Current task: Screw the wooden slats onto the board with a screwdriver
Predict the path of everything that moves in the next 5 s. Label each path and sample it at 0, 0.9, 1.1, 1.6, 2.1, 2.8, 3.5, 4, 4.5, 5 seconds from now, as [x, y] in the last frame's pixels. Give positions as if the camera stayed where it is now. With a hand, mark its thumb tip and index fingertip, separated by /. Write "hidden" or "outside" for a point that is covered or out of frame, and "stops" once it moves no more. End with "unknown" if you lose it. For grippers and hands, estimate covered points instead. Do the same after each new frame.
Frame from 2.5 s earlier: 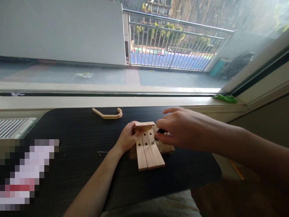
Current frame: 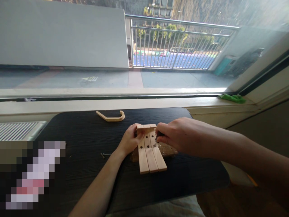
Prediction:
black screwdriver: [159, 134] [160, 134] [160, 135] [161, 136] [160, 136] [161, 137] [164, 139] [162, 142] [164, 138] [164, 137]
left hand: [144, 132]/[143, 132] [141, 135]/[143, 132] [144, 134]/[144, 131] [147, 139]/[146, 130] [150, 140]/[145, 131] [148, 142]/[146, 130] [144, 138]/[146, 128] [142, 136]/[144, 130] [145, 131]/[144, 130] [146, 131]/[145, 129]
right hand: [160, 139]/[164, 138] [156, 138]/[165, 137] [157, 138]/[166, 138] [158, 139]/[166, 139] [158, 140]/[167, 141] [163, 140]/[169, 142] [161, 141]/[174, 145] [161, 146]/[161, 144] [166, 140]/[162, 138] [167, 139]/[168, 139]

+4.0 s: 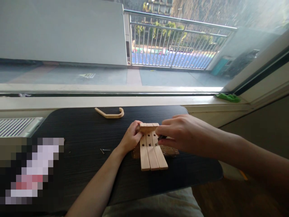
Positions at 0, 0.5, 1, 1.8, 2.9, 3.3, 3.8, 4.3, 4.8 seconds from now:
left hand: [141, 132]/[143, 127] [145, 128]/[144, 126] [145, 127]/[144, 126] [143, 130]/[142, 127] [146, 130]/[143, 126] [149, 129]/[144, 128] [147, 129]/[144, 129] [148, 129]/[145, 129] [150, 130]/[146, 129]
right hand: [160, 141]/[160, 139] [166, 135]/[161, 133] [166, 134]/[167, 134] [164, 138]/[169, 135] [162, 138]/[166, 141] [167, 139]/[159, 139] [169, 143]/[166, 142] [169, 142]/[168, 142] [167, 141]/[168, 142]

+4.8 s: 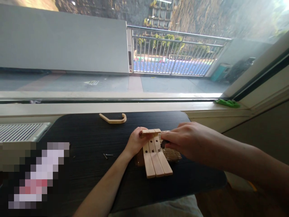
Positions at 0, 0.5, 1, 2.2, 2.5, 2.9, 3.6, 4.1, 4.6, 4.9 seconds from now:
black screwdriver: [164, 143] [164, 143] [163, 142] [165, 140] [165, 139] [166, 138] [165, 138] [163, 143] [163, 143] [165, 141]
left hand: [151, 135]/[147, 134] [150, 133]/[147, 134] [150, 134]/[147, 134] [149, 133]/[146, 135] [150, 134]/[147, 134] [150, 134]/[145, 132] [150, 133]/[147, 134] [149, 134]/[146, 134] [150, 133]/[146, 124] [150, 134]/[148, 126]
right hand: [168, 145]/[169, 146] [168, 147]/[170, 147] [166, 145]/[170, 146] [163, 143]/[174, 144] [163, 142]/[175, 144] [162, 141]/[174, 143] [161, 139]/[174, 142] [161, 138]/[173, 141] [162, 140]/[175, 144] [173, 143]/[178, 147]

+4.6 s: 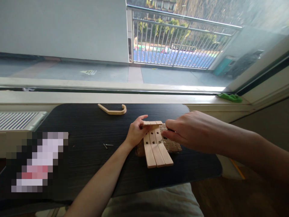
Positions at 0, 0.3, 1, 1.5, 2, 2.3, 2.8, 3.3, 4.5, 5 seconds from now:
left hand: [151, 125]/[147, 116] [151, 126]/[149, 118] [151, 125]/[150, 123] [151, 126]/[150, 124] [151, 126]/[150, 124] [151, 126]/[150, 124] [150, 126]/[150, 124] [150, 125]/[149, 124] [150, 124]/[148, 123] [151, 126]/[147, 126]
right hand: [165, 132]/[177, 136] [175, 135]/[181, 139] [175, 135]/[182, 141] [169, 135]/[180, 142] [164, 134]/[178, 139] [167, 136]/[170, 138] [165, 139]/[170, 138] [171, 136]/[168, 139] [163, 133]/[163, 132] [170, 135]/[159, 132]

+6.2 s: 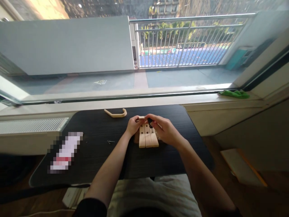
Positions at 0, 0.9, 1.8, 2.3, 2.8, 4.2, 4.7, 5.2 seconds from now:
black screwdriver: [150, 123] [155, 121] [150, 124] [147, 125] [149, 127] [144, 126] stops
curved wooden slat assembly: [147, 134] [149, 133] [141, 139] stops
left hand: [147, 120]/[142, 123] [147, 120]/[144, 121] [148, 121]/[147, 116] [151, 121]/[149, 120] [152, 122]/[150, 121] [146, 123]/[149, 120] [144, 123]/[148, 121] [145, 126]/[147, 123]
right hand: [152, 123]/[144, 118] [159, 120]/[153, 119] [148, 125]/[144, 124] unknown

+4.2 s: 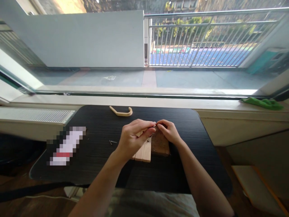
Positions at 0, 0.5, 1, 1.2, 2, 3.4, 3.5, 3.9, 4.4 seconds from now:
black screwdriver: [150, 133] [151, 132] [148, 133] [148, 135] [141, 153] [130, 172] [130, 172] [130, 172] [132, 177]
left hand: [154, 129]/[157, 126] [151, 129]/[156, 128] [152, 134]/[155, 129] [150, 132]/[153, 125] [142, 153]/[148, 142] [130, 171]/[133, 158] [130, 172]/[134, 159] [130, 172]/[135, 158] [133, 180]/[142, 162]
right hand: [156, 124]/[155, 126] [158, 125]/[155, 126] [155, 124]/[155, 125] [155, 121]/[155, 119] [155, 145]/[156, 137] [154, 155]/[155, 146] stops

